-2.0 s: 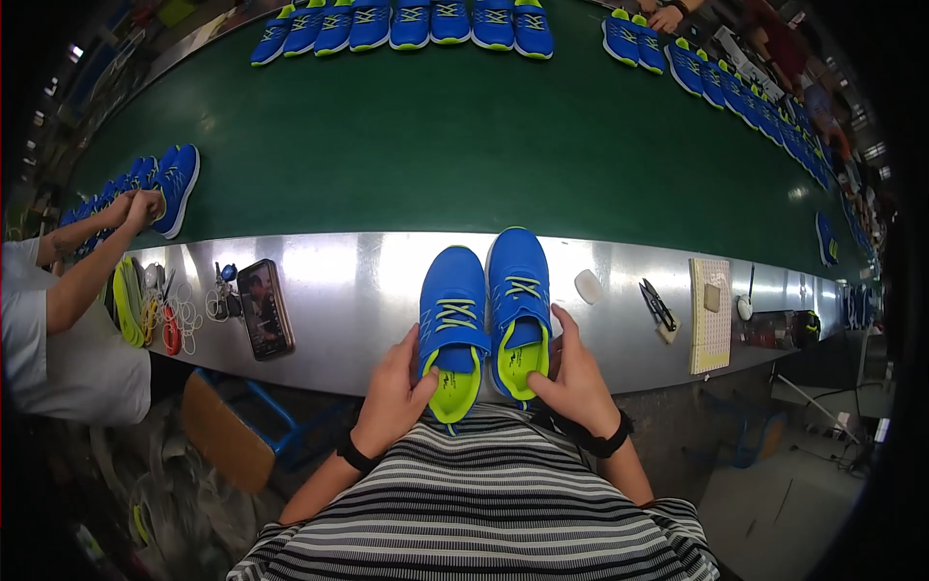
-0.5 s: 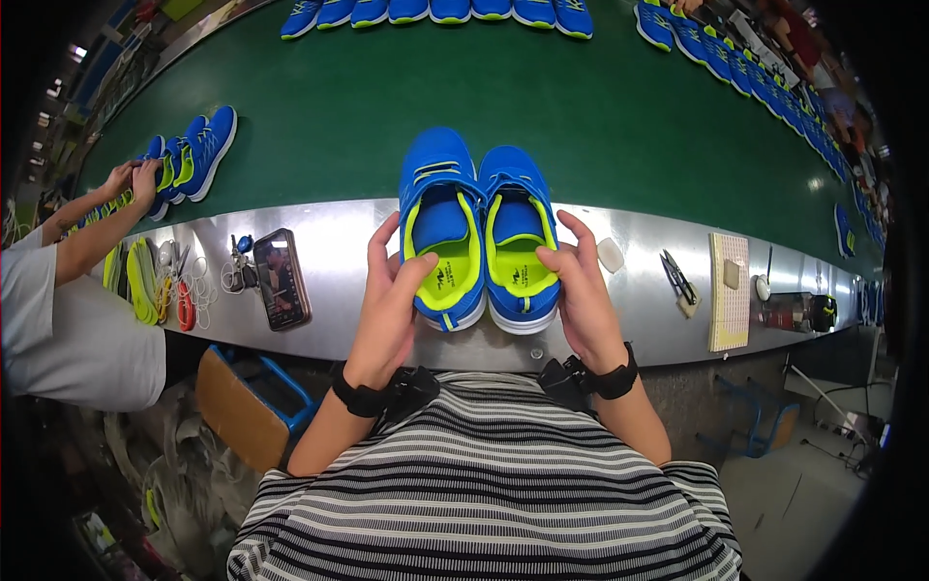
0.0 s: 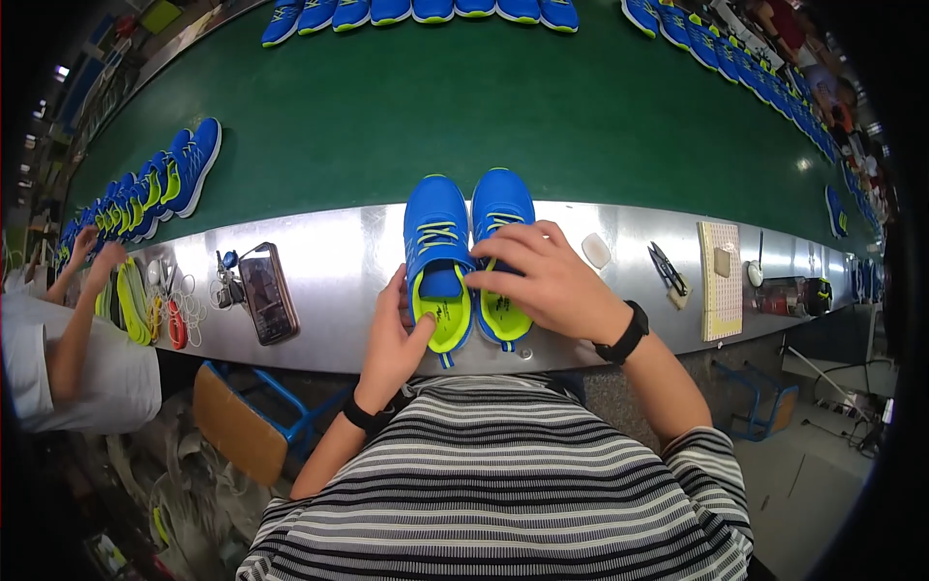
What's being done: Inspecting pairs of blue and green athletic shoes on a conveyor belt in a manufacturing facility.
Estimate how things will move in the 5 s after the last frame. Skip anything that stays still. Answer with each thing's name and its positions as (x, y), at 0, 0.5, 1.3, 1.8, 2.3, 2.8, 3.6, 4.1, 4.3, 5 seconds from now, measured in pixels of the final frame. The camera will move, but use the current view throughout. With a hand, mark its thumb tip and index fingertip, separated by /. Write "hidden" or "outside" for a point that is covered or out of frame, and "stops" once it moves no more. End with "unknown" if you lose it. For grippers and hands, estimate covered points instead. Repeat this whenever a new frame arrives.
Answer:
blue and green athletic shoe: (438, 264) (468, 244) (695, 19) stops
blue and green athletic shoe: (502, 254) (522, 266) (630, 28) stops
blue and green athletic shoe: (174, 168) (174, 168) (174, 168) (174, 168) (174, 168) (333, 208) (411, 286) (352, 243) (347, 243) (382, 265)
blue and green athletic shoe: (196, 167) (196, 167) (196, 167) (196, 167) (196, 167) (389, 238) (514, 282) (502, 248) (499, 244) (463, 249)
left hand: (428, 316)/(401, 269) (383, 289)/(384, 266) (375, 332)/(365, 318) (328, 281)/(317, 261) (215, 200)/(197, 188) (298, 299)/(290, 263) (396, 359)/(401, 309) (363, 334)/(328, 296) (366, 335)/(314, 291) (367, 307)/(341, 273)
right hand: (507, 292)/(475, 277) (525, 275)/(518, 265) outside (540, 285)/(536, 261) (546, 301)/(554, 269) (452, 312)/(478, 257) (517, 334)/(510, 292) (513, 336)/(519, 276) (501, 339)/(524, 257) (470, 278)/(493, 228)

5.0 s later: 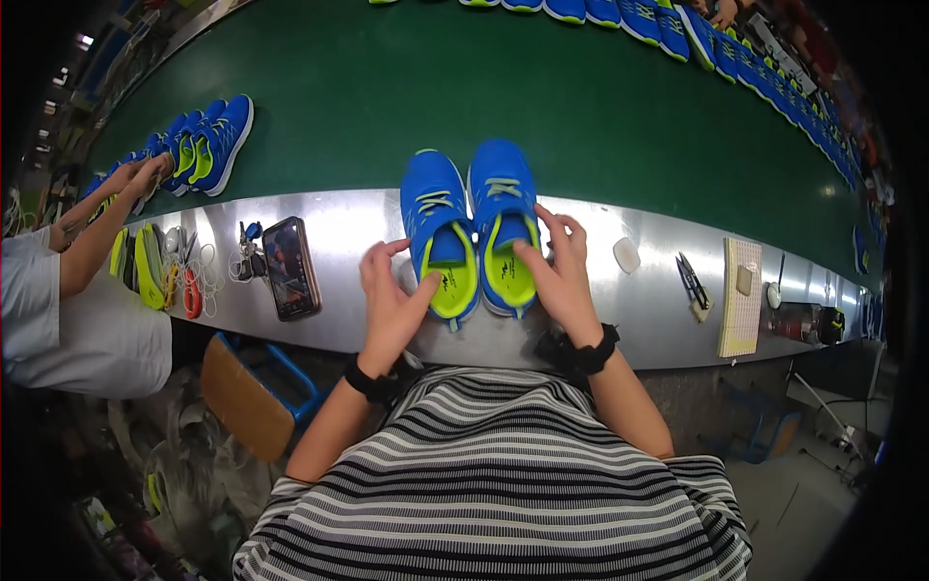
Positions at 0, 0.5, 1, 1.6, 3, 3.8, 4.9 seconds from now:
blue and green athletic shoe: (440, 235) (429, 224) (389, 104) outside stops
blue and green athletic shoe: (505, 225) (499, 219) (385, 55) outside stops
left hand: (426, 274)/(399, 242) (466, 275)/(485, 262) (385, 97)/(373, 81) outside (374, 209)/(384, 202) (358, 208)/(368, 201) (414, 122)/(425, 116)
right hand: (523, 251)/(543, 207) (529, 264)/(552, 215) (553, 291)/(567, 244) (539, 305)/(549, 252) (540, 219)/(535, 201) (518, 197)/(518, 183) (449, 131)/(448, 114)

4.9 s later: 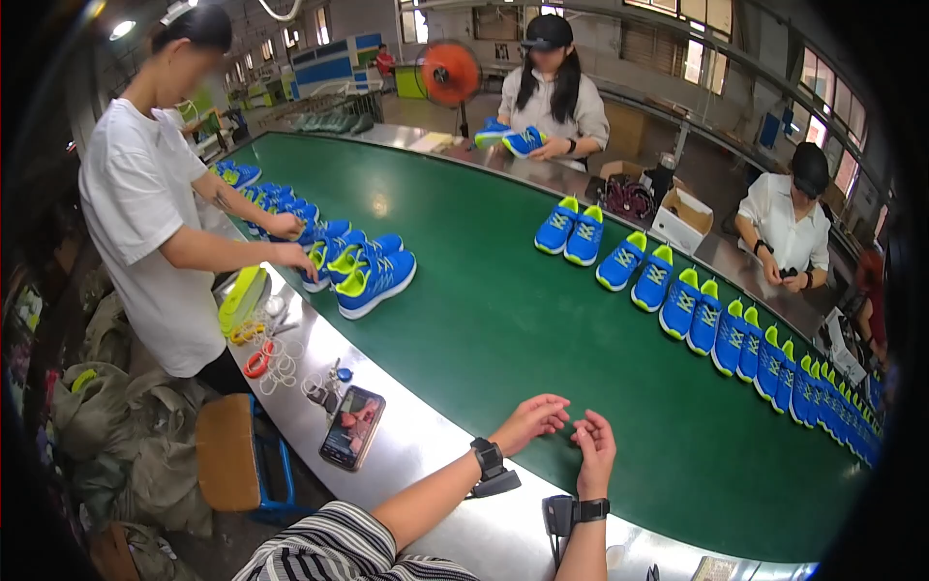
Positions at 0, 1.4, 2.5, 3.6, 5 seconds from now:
blue and green athletic shoe: (364, 261) (364, 261) (405, 312) (457, 475) (450, 481)
blue and green athletic shoe: (376, 283) (376, 283) (440, 336) (538, 498) (554, 478)
left hand: (558, 406)/(567, 403) (513, 364)/(555, 373) (407, 337)/(398, 325) (416, 522)/(424, 474) (406, 488)/(411, 477)
right hand: (580, 430)/(585, 413) (614, 420)/(600, 391) (548, 431)/(562, 407) (514, 550)/(544, 520) (481, 524)/(462, 508)

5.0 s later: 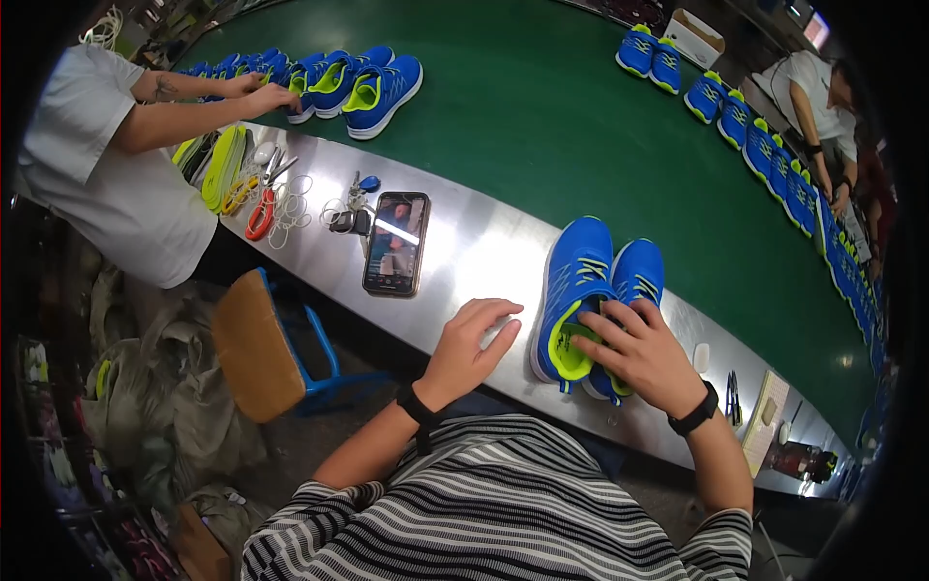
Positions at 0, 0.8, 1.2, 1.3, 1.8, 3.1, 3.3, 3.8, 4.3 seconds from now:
blue and green athletic shoe: (572, 302) (626, 59) hidden hidden hidden (652, 63) stops
blue and green athletic shoe: (633, 298) (595, 64) (597, 51) stops
blue and green athletic shoe: (350, 80) (350, 80) (350, 80) (350, 80) (372, 100) (533, 310) (535, 293) (544, 283) (544, 277)
blue and green athletic shoe: (385, 96) (385, 96) (385, 96) (379, 96) (412, 114) (608, 330) (625, 318) (631, 301) (602, 294)
left hand: (514, 325)/(516, 309) (461, 316)/(459, 311) (465, 314)/(459, 306) (468, 312)/(463, 303) (467, 312)/(460, 303) (505, 365)/(512, 299) (518, 370)/(514, 294) (549, 349)/(530, 274) (529, 304)/(518, 257)
right hand: (613, 354)/(591, 336) outside/(650, 6) (450, 49)/(441, 28) (410, 82)/(383, 62) (399, 100)/(389, 102) (628, 358)/(620, 333) (625, 384)/(667, 329) (639, 370)/(692, 306) (604, 337)/(647, 291)

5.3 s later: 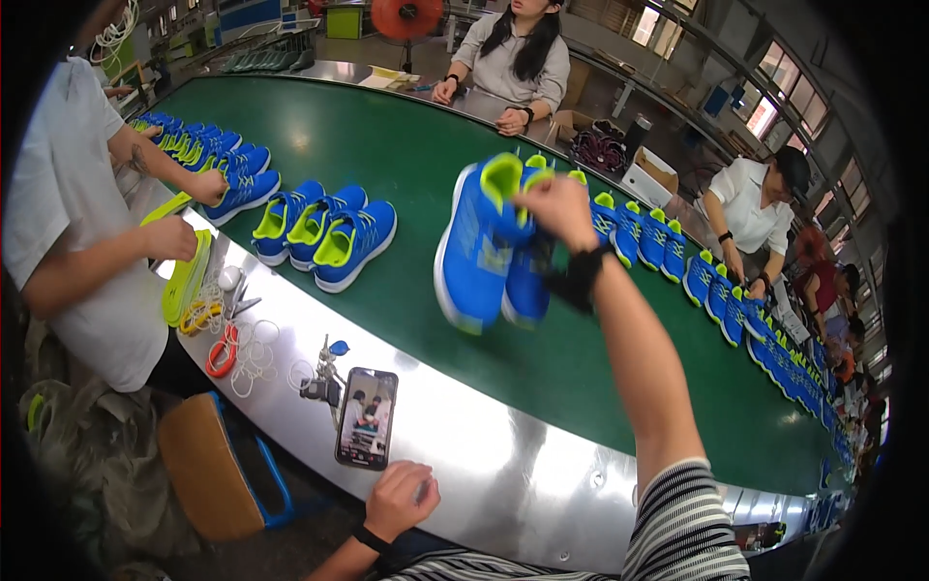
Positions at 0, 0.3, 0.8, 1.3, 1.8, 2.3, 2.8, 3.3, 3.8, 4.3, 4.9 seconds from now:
blue and green athletic shoe: (531, 261) (510, 180) stops
blue and green athletic shoe: (480, 244) (475, 167) stops
blue and green athletic shoe: (327, 225) (327, 225) (332, 231) (502, 454) (516, 469) (526, 479) (549, 482) (544, 487) (543, 515) (606, 518) (612, 514)
blue and green athletic shoe: (356, 244) (356, 244) (368, 249) (547, 477) (558, 492) (577, 479) (603, 480) (598, 481) (571, 476) stops
black thread snips: (672, 512) (672, 512) (672, 512) (672, 512) (672, 512) (672, 512) (672, 512) (672, 512) (672, 512) (657, 510) (621, 522)
left hand: (431, 482)/(429, 475) (423, 485)/(422, 480) (426, 483)/(425, 478) (445, 489)/(443, 464) (471, 494)/(476, 450) (481, 519)/(490, 470) (495, 524)/(517, 500) (491, 528)/(501, 505) (480, 535)/(516, 515) (583, 532)/(601, 490) (593, 533)/(613, 494)
right hand: (517, 201)/(532, 207) (465, 97)/(479, 88) (339, 250)/(336, 252) (539, 498)/(525, 489) (551, 521)/(591, 488) (588, 508)/(578, 487) (584, 528)/(622, 503) (585, 533)/(626, 509) (641, 506)/(652, 491) (652, 518)/(658, 507) (621, 529)/(633, 521)

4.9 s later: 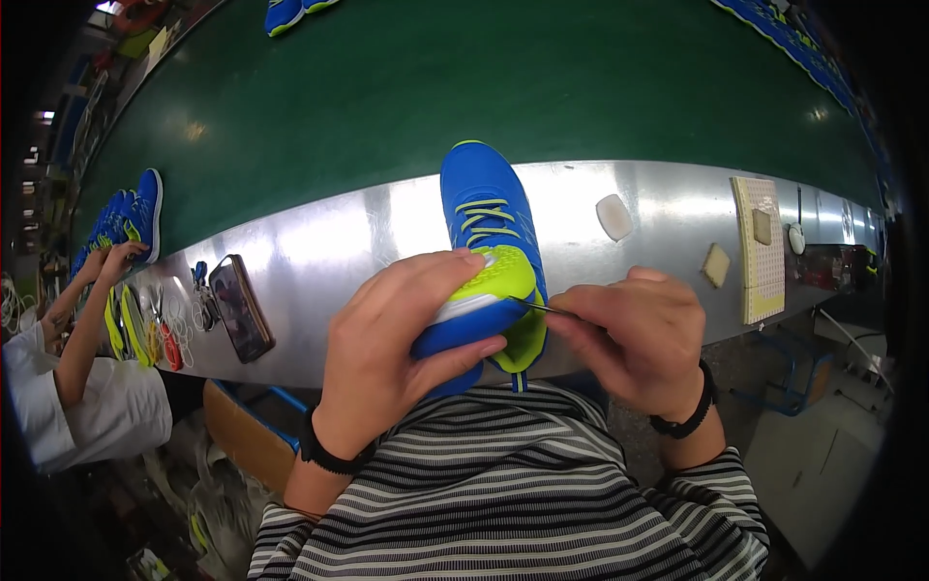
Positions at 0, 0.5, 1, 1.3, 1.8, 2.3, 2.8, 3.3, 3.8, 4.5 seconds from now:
blue and green athletic shoe: (472, 312) (478, 311) (479, 310) (479, 309) (479, 307) (484, 306) (483, 307) (485, 306) (489, 298) (394, 385)
black thread snips: (546, 308) (552, 311) (554, 310) (552, 312) (555, 310) (549, 306) (551, 312) (549, 308) (545, 286) (664, 246)
left hand: (494, 344)/(478, 262) (494, 340)/(486, 263) (494, 344)/(486, 264) (492, 344)/(484, 263) (493, 348)/(480, 260) (498, 330)/(495, 257) (498, 336)/(491, 260) (499, 333)/(492, 260) (507, 320)/(495, 251) (404, 362)/(344, 246)
right hand: (551, 324)/(563, 305) (558, 328)/(563, 298) (556, 328)/(564, 297) (555, 329)/(562, 298) (560, 325)/(567, 294) (578, 327)/(564, 291) (574, 317)/(566, 297) (579, 321)/(573, 295) (579, 313)/(566, 279) (670, 251)/(684, 231)

